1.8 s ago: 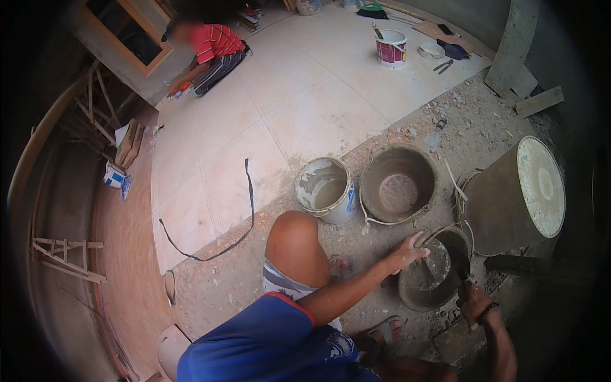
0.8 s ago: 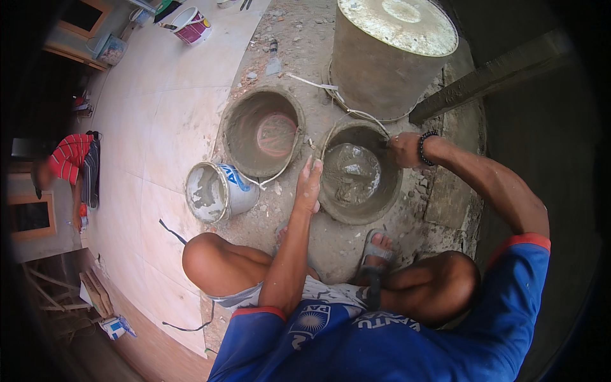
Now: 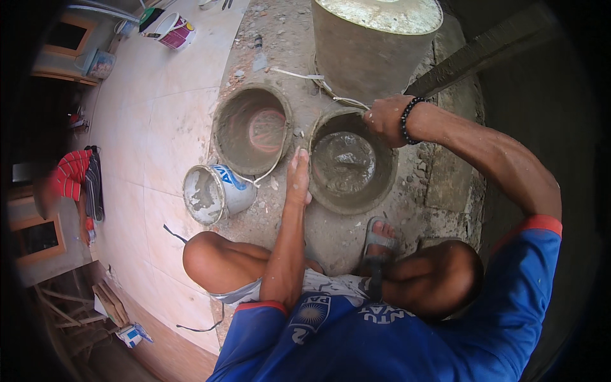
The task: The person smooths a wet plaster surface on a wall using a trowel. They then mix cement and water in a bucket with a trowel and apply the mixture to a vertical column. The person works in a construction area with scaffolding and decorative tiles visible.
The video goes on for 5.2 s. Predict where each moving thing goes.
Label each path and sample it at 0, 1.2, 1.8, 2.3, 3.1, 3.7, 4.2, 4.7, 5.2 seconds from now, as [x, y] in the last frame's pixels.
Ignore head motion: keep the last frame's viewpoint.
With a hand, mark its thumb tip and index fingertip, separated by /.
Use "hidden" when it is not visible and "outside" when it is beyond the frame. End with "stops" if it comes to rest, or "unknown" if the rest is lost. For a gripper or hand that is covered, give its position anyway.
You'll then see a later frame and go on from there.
wooden-handled trowel: [351, 118] [375, 186] [345, 146] [372, 128] [387, 151] [350, 169] [404, 168] [361, 134] [398, 139]
left hand: [302, 150]/[301, 145] [323, 146]/[317, 140] [318, 145]/[310, 141] [335, 150]/[324, 137] [340, 151]/[329, 141] [327, 152]/[322, 140] [322, 151]/[318, 139] [317, 148]/[315, 138] [307, 144]/[302, 139]
right hand: [382, 141]/[381, 138] [396, 185]/[384, 174] [387, 167]/[386, 162] [395, 153]/[394, 146] [415, 166]/[420, 163] [382, 176]/[386, 172] [435, 184]/[438, 181] [399, 170]/[398, 155] [431, 176]/[432, 167]

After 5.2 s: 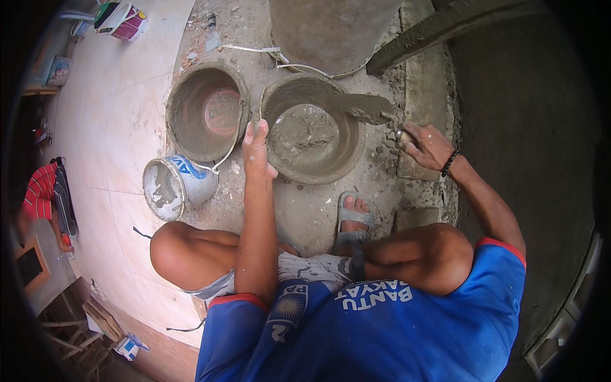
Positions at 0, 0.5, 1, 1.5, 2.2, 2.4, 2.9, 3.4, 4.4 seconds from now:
cement-coated mixing bucket: [312, 128] [316, 124] [317, 124] [315, 126] [326, 134] [328, 138] [313, 128] [309, 116] [311, 124]
wooden-handled trowel: [365, 108] [367, 158] [328, 125] [360, 93] [383, 147] [362, 173] [338, 135] [384, 136] [328, 110]
left hand: [264, 121]/[260, 117] [270, 115]/[261, 114] [276, 118]/[268, 116] [274, 123]/[267, 118] [296, 131]/[290, 119] [303, 133]/[297, 118] [273, 126]/[265, 121] [265, 114]/[258, 116] [264, 135]/[262, 124]
right hand: [404, 145]/[404, 136] [397, 184]/[400, 191] [365, 157]/[367, 160] [389, 139]/[394, 131] [403, 151]/[413, 161] [388, 172]/[394, 184] [382, 155]/[389, 168] [402, 168]/[404, 176] [363, 148]/[369, 139]

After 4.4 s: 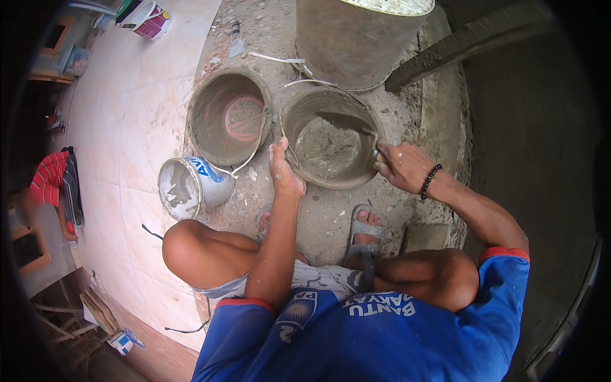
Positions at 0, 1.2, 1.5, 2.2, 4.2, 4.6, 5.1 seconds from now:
cement-coated mixing bucket: [331, 137] [338, 148] [340, 148] [340, 145] [346, 145] [351, 146] [342, 147]
wooden-handled trowel: [349, 123] [351, 111] [328, 165] [327, 152] [340, 113] [350, 133] [340, 175]
left hand: [285, 144]/[283, 134] [288, 138]/[289, 130] [292, 137]/[289, 129] [289, 134]/[288, 128] [318, 151]/[303, 126] [328, 155]/[311, 130] [313, 159]/[299, 136]
right hand: [382, 163]/[387, 153] [386, 143]/[386, 139] [359, 202]/[364, 198] [367, 203]/[370, 192] [376, 136]/[375, 124] [383, 151]/[380, 145] [362, 164]/[359, 169]

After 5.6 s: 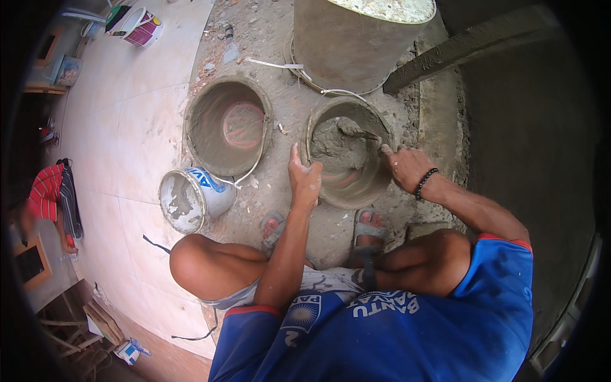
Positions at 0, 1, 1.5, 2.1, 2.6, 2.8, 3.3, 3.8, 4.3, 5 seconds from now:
cement-coated mixing bucket: [348, 151] [340, 153] [357, 158] [479, 317] hidden hidden hidden hidden hidden hidden
wooden-handled trowel: [354, 130] [340, 168] [370, 128] [563, 282] hidden hidden hidden hidden hidden hidden
left hand: [319, 164]/[303, 140] [315, 173]/[310, 165] [328, 183]/[324, 167] outside/[318, 353] unknown
right hand: [392, 165]/[390, 158] [376, 187]/[377, 183] [395, 159]/[397, 159] unknown

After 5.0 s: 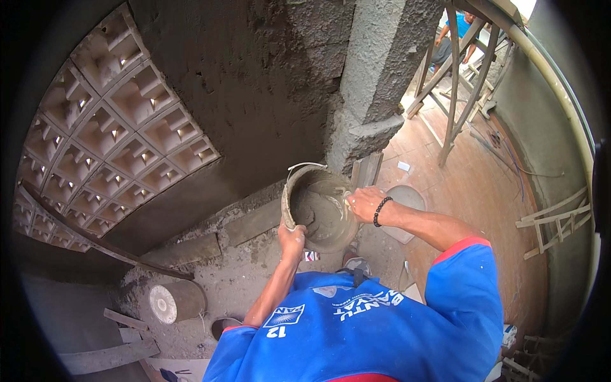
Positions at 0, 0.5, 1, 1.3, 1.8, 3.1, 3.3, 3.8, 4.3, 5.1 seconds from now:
cement-coated mixing bucket: [320, 208] [348, 192] [341, 197] [335, 200] [340, 195] [340, 182] [337, 186] [328, 183] [330, 210] [319, 237]
wooden-handled trowel: [334, 200] [360, 192] [353, 205] [343, 175] [354, 212] [347, 183] [350, 186] [347, 177] [336, 192] [315, 232]
left hand: [302, 229]/[295, 209] [336, 214]/[325, 200] [332, 218]/[317, 202] [325, 222]/[310, 205] [326, 214]/[311, 193] [324, 211]/[310, 189] [324, 214]/[311, 196] [330, 211]/[309, 203] [336, 223]/[318, 229] [332, 259]/[310, 263]
right hand: [356, 209]/[357, 207] [378, 191]/[378, 187] [375, 199]/[377, 193] [375, 167]/[372, 160] [370, 205]/[368, 196] [383, 184]/[382, 174] [387, 185]/[383, 173] [381, 164]/[371, 156] [359, 171]/[351, 169] [345, 191]/[335, 199]

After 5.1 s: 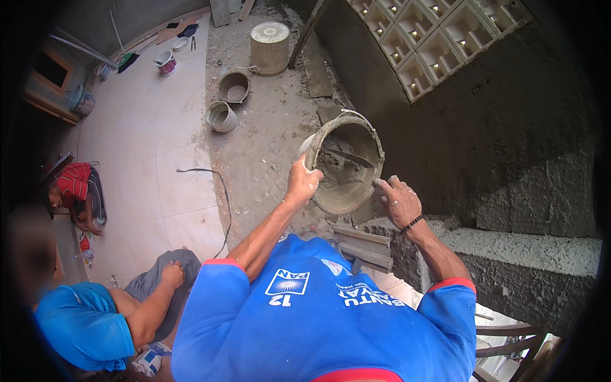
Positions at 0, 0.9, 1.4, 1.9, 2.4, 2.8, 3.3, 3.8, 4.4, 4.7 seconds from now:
cement-coated mixing bucket: [344, 164] [365, 204] [385, 223] [400, 218] [400, 214] [370, 196] [385, 204] [416, 209] [414, 201] [411, 201]
wooden-handled trowel: [351, 159] [385, 215] [362, 233] [387, 224] [408, 232] [436, 233] [470, 222] [400, 234] [402, 208] [420, 213]
left hand: [318, 174]/[317, 151] [340, 202]/[352, 179] [363, 213]/[380, 188] [374, 207]/[389, 189] [373, 200]/[386, 184] [345, 195]/[356, 176] [362, 199]/[372, 181] [398, 205]/[420, 183] [389, 190]/[403, 172] [388, 190]/[402, 173]
right hand: [388, 196]/[381, 184] [401, 243]/[405, 237] [369, 252]/[375, 244] [391, 260]/[400, 255] [416, 273]/[424, 268] [465, 261]/[463, 254] [480, 263]/[484, 249] [410, 251]/[414, 240] [409, 249]/[416, 238] [426, 258]/[436, 247]

